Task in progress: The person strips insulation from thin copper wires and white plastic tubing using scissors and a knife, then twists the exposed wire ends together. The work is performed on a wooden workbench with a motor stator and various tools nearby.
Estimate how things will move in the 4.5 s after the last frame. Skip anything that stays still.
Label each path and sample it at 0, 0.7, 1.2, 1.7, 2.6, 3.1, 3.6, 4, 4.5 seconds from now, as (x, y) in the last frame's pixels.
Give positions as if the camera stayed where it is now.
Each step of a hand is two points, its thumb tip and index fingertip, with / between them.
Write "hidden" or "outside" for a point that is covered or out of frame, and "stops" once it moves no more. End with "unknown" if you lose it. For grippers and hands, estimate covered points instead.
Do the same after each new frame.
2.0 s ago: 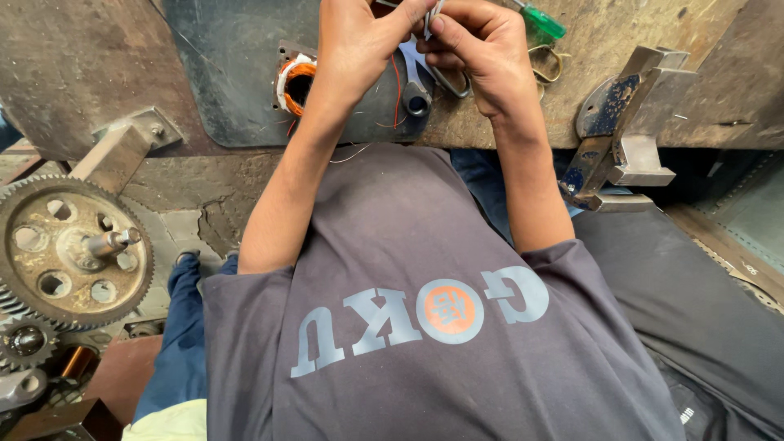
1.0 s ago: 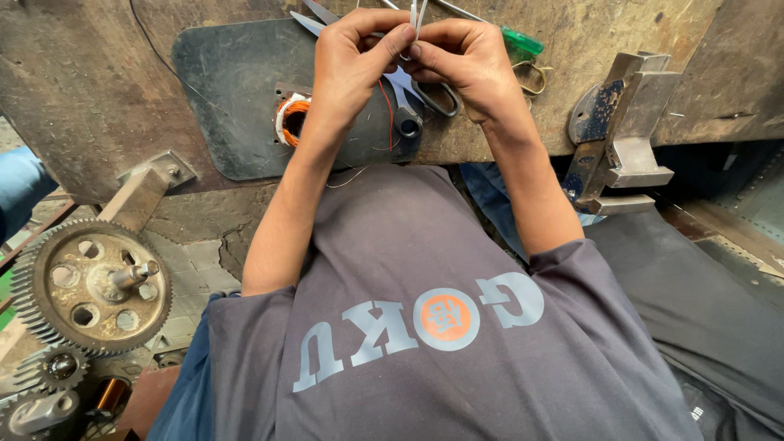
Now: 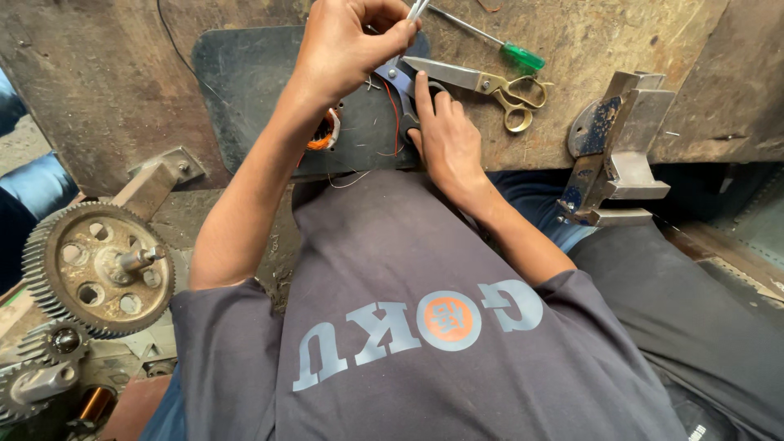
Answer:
blue-bladed scissors with black handles: (394, 75) (460, 122) (449, 105) (449, 109) (526, 79) (507, 38) (486, 25) stops
long white plastic tubing: (416, 10) (512, 7) (542, 51) (541, 61) (595, 66) (595, 66) (599, 18) (597, 13) (596, 8)
left hand: (412, 24)/(409, 26) (407, 42)/(400, 42) (416, 82)/(428, 61) (412, 82)/(424, 69) unknown
right hand: (411, 137)/(421, 75) (462, 190)/(452, 141) (440, 170)/(437, 117) (439, 170)/(438, 119) (478, 151)/(508, 79) (531, 95)/(545, 34) (578, 0)/outside outside/(647, 5) (543, 53)/(540, 32)

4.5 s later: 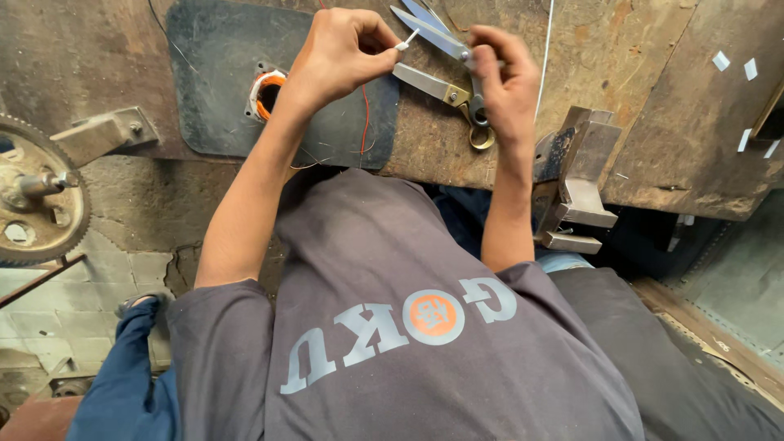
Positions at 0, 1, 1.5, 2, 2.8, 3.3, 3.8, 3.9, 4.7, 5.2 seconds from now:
short white tubing sleeve: (469, 56) (394, 27) (367, 9) (356, 44) (160, 152) (116, 171) (133, 187) (141, 185) (195, 166) (143, 191)
thin black lead wire: (162, 27) hidden hidden hidden (117, 170) (81, 181) (108, 190) (107, 189) (183, 174) (268, 166)
left hand: (395, 52)/(393, 44) (329, 2)/outside unknown
right hand: (482, 50)/(481, 32) (399, 41)/(399, 22) (372, 21)/(366, 5) (344, 52)/(348, 40) (153, 157)/(144, 141) (109, 182)/(95, 170) (127, 192)/(116, 184) (128, 189)/(117, 180) (191, 179)/(177, 169) (240, 206)/(224, 198)

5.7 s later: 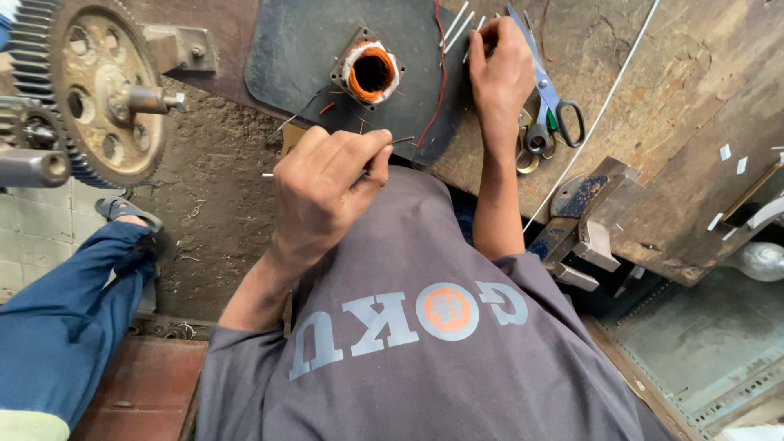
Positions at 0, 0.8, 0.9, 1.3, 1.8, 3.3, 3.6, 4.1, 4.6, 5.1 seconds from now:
short white tubing sleeve: (268, 175) (259, 148) (256, 142) (261, 136) (264, 137) hidden hidden hidden hidden hidden
short white tubing sleeve: (474, 39) (477, 11) (472, 17) (381, 28) (376, 20) (377, 47) (377, 48) (380, 54) (377, 62) (384, 65)
thin black lead wire: (397, 141) (385, 119) (386, 114) (390, 106) (391, 104) (382, 91) (387, 101) (382, 95) (392, 103) (438, 73)
left hand: (388, 149)/(381, 137) (382, 126)/(373, 110) (381, 118)/(371, 104) (380, 107)/(372, 102) (380, 109)/(372, 103) (387, 103)/(370, 90) (385, 112)/(377, 96) (383, 102)/(369, 92) (385, 111)/(371, 94) (400, 97)/(398, 48)
right hand: (472, 31)/(488, 35) (495, 6)/(498, 8) (502, 42)/(504, 33) (447, 103)/(442, 90) (443, 102)/(441, 88) (424, 103)/(428, 89) (426, 105)/(431, 92) (421, 104)/(428, 89) (412, 110)/(417, 95) (416, 112)/(407, 104)

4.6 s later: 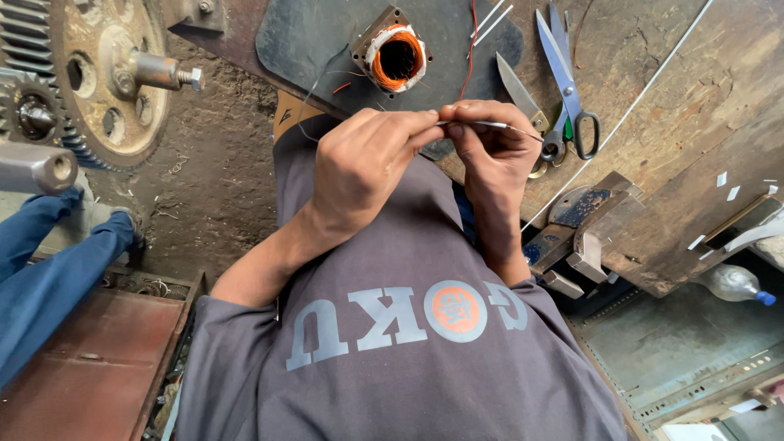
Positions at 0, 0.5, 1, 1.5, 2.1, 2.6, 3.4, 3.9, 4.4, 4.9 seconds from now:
short white tubing sleeve: (475, 124) (479, 112) (468, 107) (475, 112) (355, 175) (148, 225) (146, 27) (323, 94) (355, 90) (359, 94)
thin black lead wire: (441, 123) (501, 101) (449, 89) (446, 169) (311, 159) (258, 214) (266, 61) (397, 124) (426, 113) (424, 118)
left hand: (435, 134)/(426, 117) (463, 130)/(475, 83) (425, 95)/(426, 77) (347, 272)/(362, 239) (313, 175)/(331, 170) (252, 212)/(232, 203) (253, 64)/(249, 37) (388, 114)/(386, 100) (424, 107)/(418, 96) (425, 111)/(421, 92)
right hand: (457, 128)/(467, 114) (460, 131)/(451, 119) (472, 120)/(459, 119) (477, 121)/(462, 123) (359, 190)/(352, 169) (373, 125)/(389, 108) (381, 43)/(389, 19) (432, 116)/(428, 117) (436, 130)/(433, 121) (435, 129)/(433, 128)

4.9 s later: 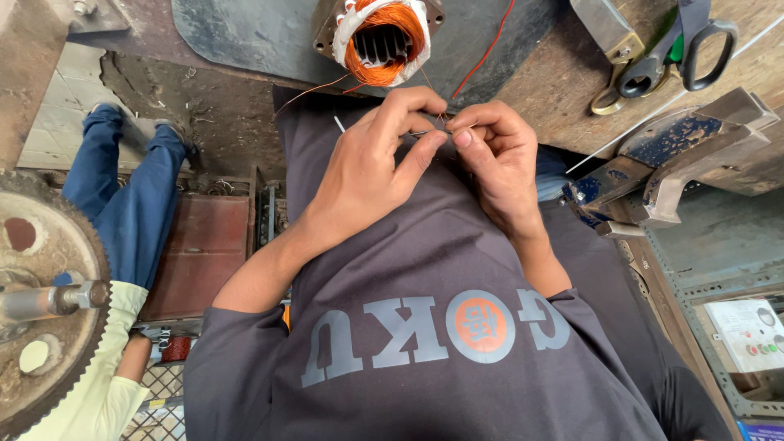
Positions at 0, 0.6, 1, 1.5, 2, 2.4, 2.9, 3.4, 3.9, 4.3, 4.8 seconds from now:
thin black lead wire: (441, 130) (431, 126) (425, 126) (422, 129) (424, 123) (423, 121) (418, 125) (413, 131) (415, 123) (415, 123) (407, 121)
thin copper winding lead: (431, 88) (428, 90) (440, 129) (443, 129) (447, 113) (439, 128) (436, 137) (432, 137) (433, 130) (435, 133) (425, 135)
left hand: (439, 138)/(433, 106) (440, 129)/(441, 110) (437, 123)/(429, 110) (430, 128)/(422, 116) (435, 130)/(428, 115) (434, 124)/(428, 107) (430, 130)/(423, 115) (421, 133)/(416, 117) (428, 126)/(417, 107) (429, 130)/(421, 112) (417, 122)/(410, 108)
right hand: (459, 134)/(458, 125) (460, 127)/(456, 123) (458, 139)/(457, 128) (457, 136)/(470, 127) (456, 97)/(466, 87) (449, 159)/(458, 154) (439, 152)/(444, 141) (428, 139)/(438, 131) (444, 151)/(447, 141) (447, 157)/(449, 149) (431, 147)/(433, 138)

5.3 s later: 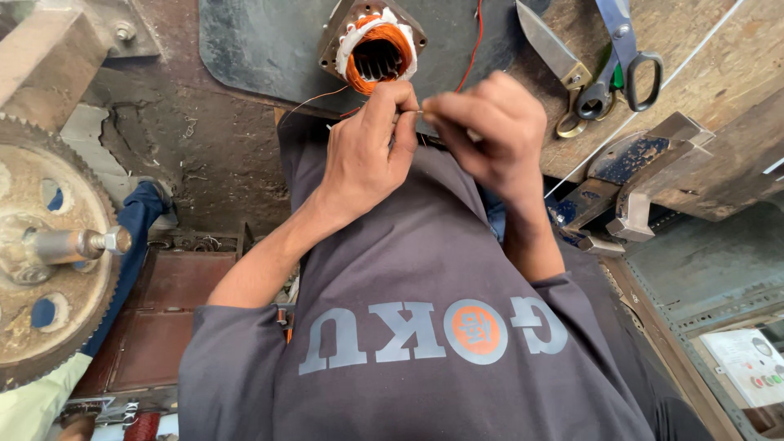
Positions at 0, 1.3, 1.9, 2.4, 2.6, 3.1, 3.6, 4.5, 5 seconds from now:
thin copper winding lead: (420, 111) (422, 119) (425, 125) (429, 106) (430, 126) (431, 102) (426, 115) (432, 113) (428, 121)

